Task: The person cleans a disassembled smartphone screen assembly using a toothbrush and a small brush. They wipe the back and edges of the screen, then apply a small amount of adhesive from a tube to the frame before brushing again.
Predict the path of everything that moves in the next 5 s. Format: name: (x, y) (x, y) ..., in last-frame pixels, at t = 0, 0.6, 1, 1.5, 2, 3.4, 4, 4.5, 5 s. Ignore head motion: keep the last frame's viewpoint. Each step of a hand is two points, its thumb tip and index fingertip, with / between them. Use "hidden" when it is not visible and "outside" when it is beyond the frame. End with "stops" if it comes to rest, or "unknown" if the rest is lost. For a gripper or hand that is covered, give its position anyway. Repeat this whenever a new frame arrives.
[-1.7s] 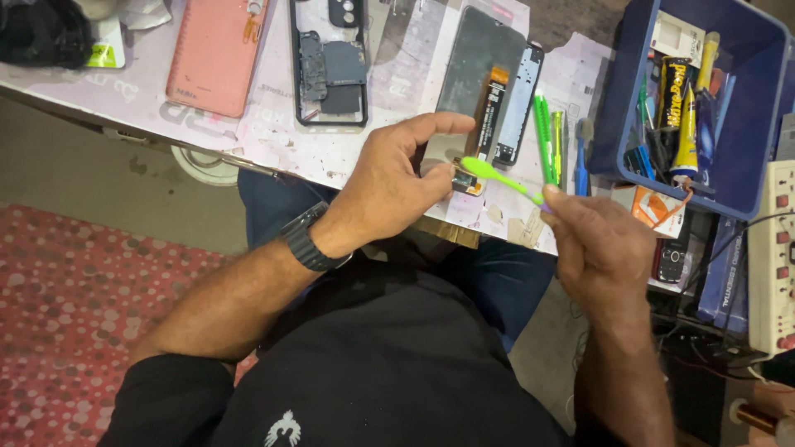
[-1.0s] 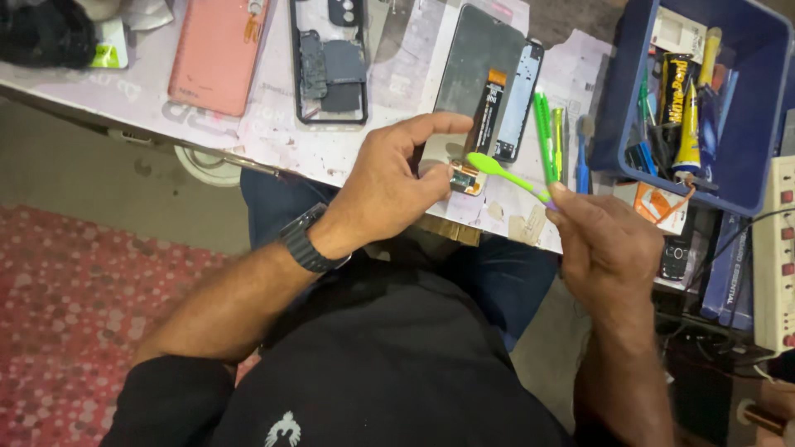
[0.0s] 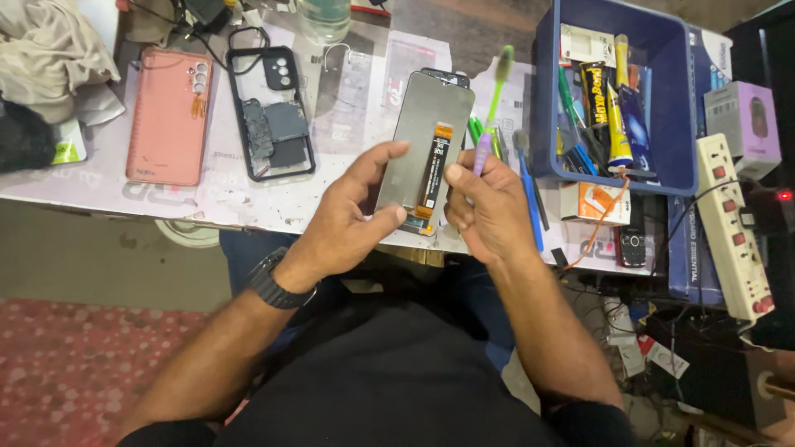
green and purple toothbrush: (487, 132) (479, 103) (470, 129) (487, 113) (546, 247) (463, 287) (478, 271) (473, 273) (463, 266)
phone screen panel with flex cable: (426, 149) (423, 144) (417, 160) (420, 216) (429, 285) (424, 379) (423, 383) (427, 388) (430, 393)
left hand: (402, 213)/(407, 147) (404, 150)/(404, 122) (405, 148)/(424, 144) (409, 189)/(453, 199) (418, 252)/(457, 264) (409, 291)/(434, 271) (409, 292)/(437, 279) (398, 279)/(434, 269) (403, 286)/(435, 270)
right hand: (456, 170)/(459, 166) (420, 154)/(427, 136) (410, 178)/(431, 149) (456, 170)/(458, 146) (465, 280)/(480, 263) (483, 283)/(469, 267) (488, 272)/(474, 258) (487, 275)/(473, 259) (485, 264)/(466, 253)

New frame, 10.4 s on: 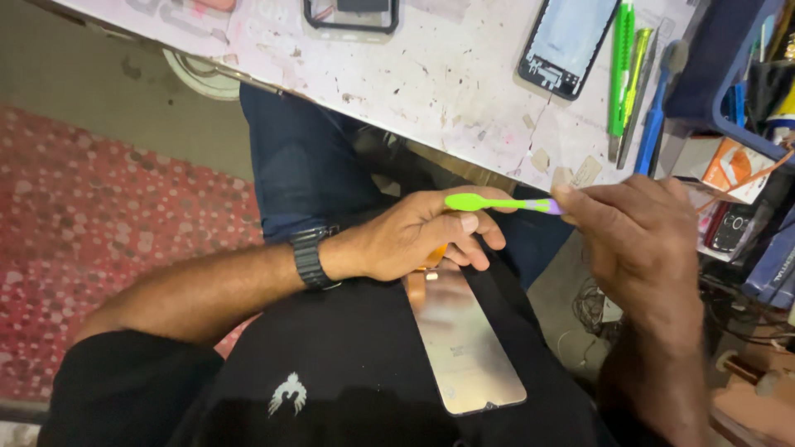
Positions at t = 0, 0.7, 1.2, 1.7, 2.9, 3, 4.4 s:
green and purple toothbrush: (542, 206) (722, 208) (679, 198) (683, 147) (675, 45) stops
phone screen panel with flex cable: (462, 338) (448, 340) (443, 335) (455, 324) (480, 210) (482, 200) (479, 32)
yellow and white adhesive tube: (786, 99) (786, 99) (786, 99) (786, 99) (786, 99) (786, 99) (787, 50)
left hand: (469, 217)/(506, 204) (462, 266)/(503, 223) (404, 345)/(489, 290) (410, 326)/(486, 293) (438, 238)/(491, 221) (448, 234)/(492, 220) (485, 10)/outside
right hand: (572, 211)/(559, 190) (695, 236)/(726, 215) (651, 226)/(678, 208) (645, 193)/(676, 157) (559, 206)/(539, 198) (557, 189)/(541, 184) (746, 75)/outside

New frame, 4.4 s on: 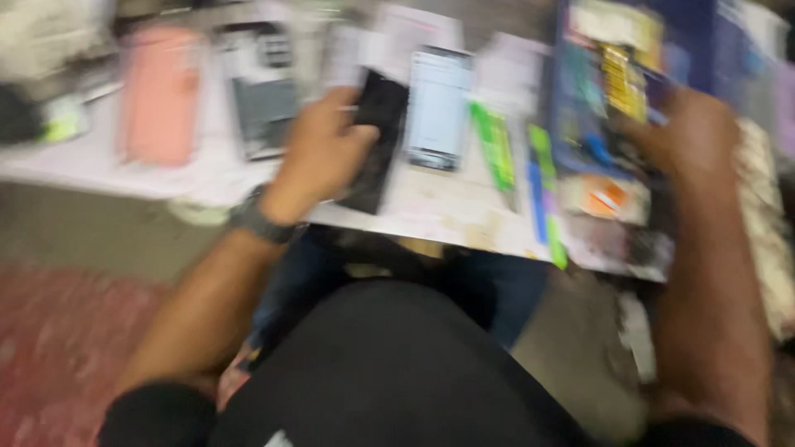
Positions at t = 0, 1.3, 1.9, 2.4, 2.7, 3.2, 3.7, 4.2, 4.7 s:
phone screen panel with flex cable: (373, 140) (271, 89) stops
yellow and white adhesive tube: (634, 99) (532, 111) (508, 133) (497, 181) (510, 187) (512, 186) (501, 187) (521, 206) (572, 223)
left hand: (368, 127)/(359, 86) (255, 71)/(238, 45) (170, 35)/(143, 25) (237, 178)/(216, 169) (207, 184)/(209, 177) (227, 183)/(219, 176) (241, 156)/(213, 133) (273, 134)/(232, 84) (428, 164)/(412, 121)
right hand: (609, 123)/(660, 106) (566, 121)/(528, 122) (534, 152)/(501, 141) (507, 203)/(480, 184) (521, 203)/(493, 200) (524, 198)/(492, 184) (505, 208)/(477, 195) (525, 218)/(497, 193) (551, 246)/(558, 215)

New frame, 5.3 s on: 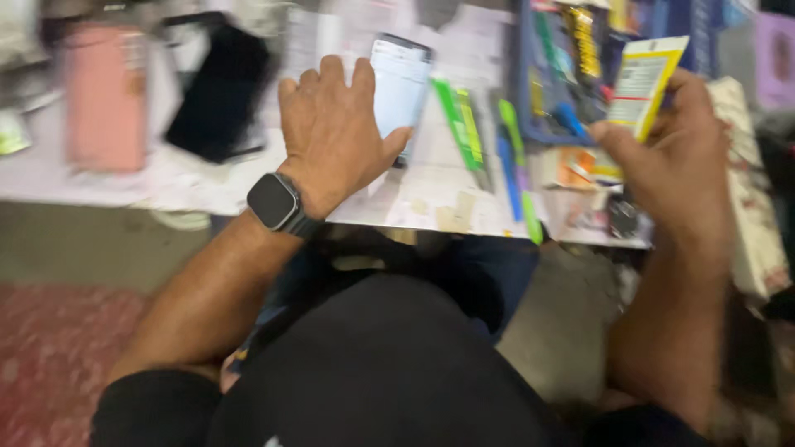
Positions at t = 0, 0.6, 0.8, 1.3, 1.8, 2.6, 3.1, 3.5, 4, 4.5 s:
phone screen panel with flex cable: (219, 94) (219, 94) (229, 73) (231, 69) (296, 79) (314, 146) (308, 140) (305, 132) (326, 119) (257, 107)
yellow and white adhesive tube: (636, 102) (562, 87) stops
left hand: (394, 129)/(353, 69) (242, 94)/(182, 54) (240, 92)/(178, 49) (219, 63)/(194, 18) (246, 99)/(240, 75) (289, 132)/(352, 127) (285, 119)/(347, 112) (283, 112)/(340, 97) (292, 101)/(345, 95) (284, 110)/(309, 70)
right hand: (598, 133)/(639, 92) (447, 130)/(478, 76) (384, 133)/(405, 76) (304, 138)/(305, 119) (322, 154)/(322, 147) (360, 226)/(350, 212) (359, 226)/(351, 209) (359, 212)/(360, 199) (380, 188)/(377, 170) (347, 161)/(328, 147)

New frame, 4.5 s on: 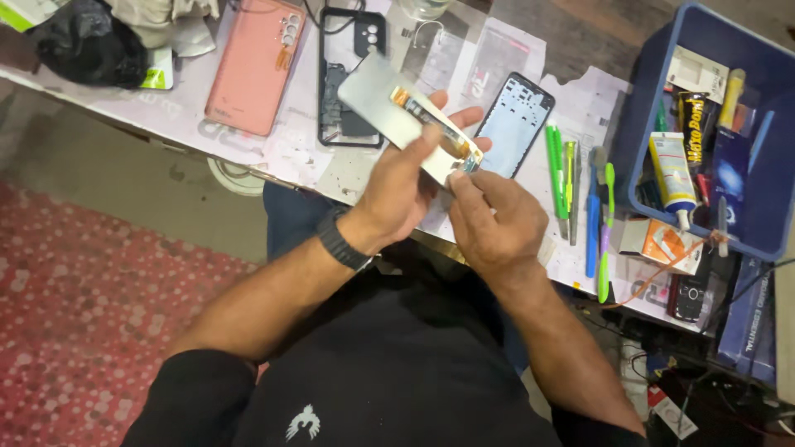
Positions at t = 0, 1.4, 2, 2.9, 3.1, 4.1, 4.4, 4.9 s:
phone screen panel with flex cable: (407, 119) (425, 145) (425, 147) (434, 155) stops
left hand: (430, 129)/(446, 95) (395, 138)/(469, 131) (398, 142)/(470, 133) (459, 192)/(472, 134) (458, 186)/(467, 131) (449, 194)/(465, 125) (449, 196)/(466, 125) (453, 200)/(464, 127)
right hand: (462, 187)/(460, 172) (441, 241)/(492, 188) (435, 231)/(480, 192) (450, 216)/(455, 203) (450, 216)/(455, 205) (460, 217)/(460, 207) (467, 219)/(462, 206) (471, 213)/(480, 214)

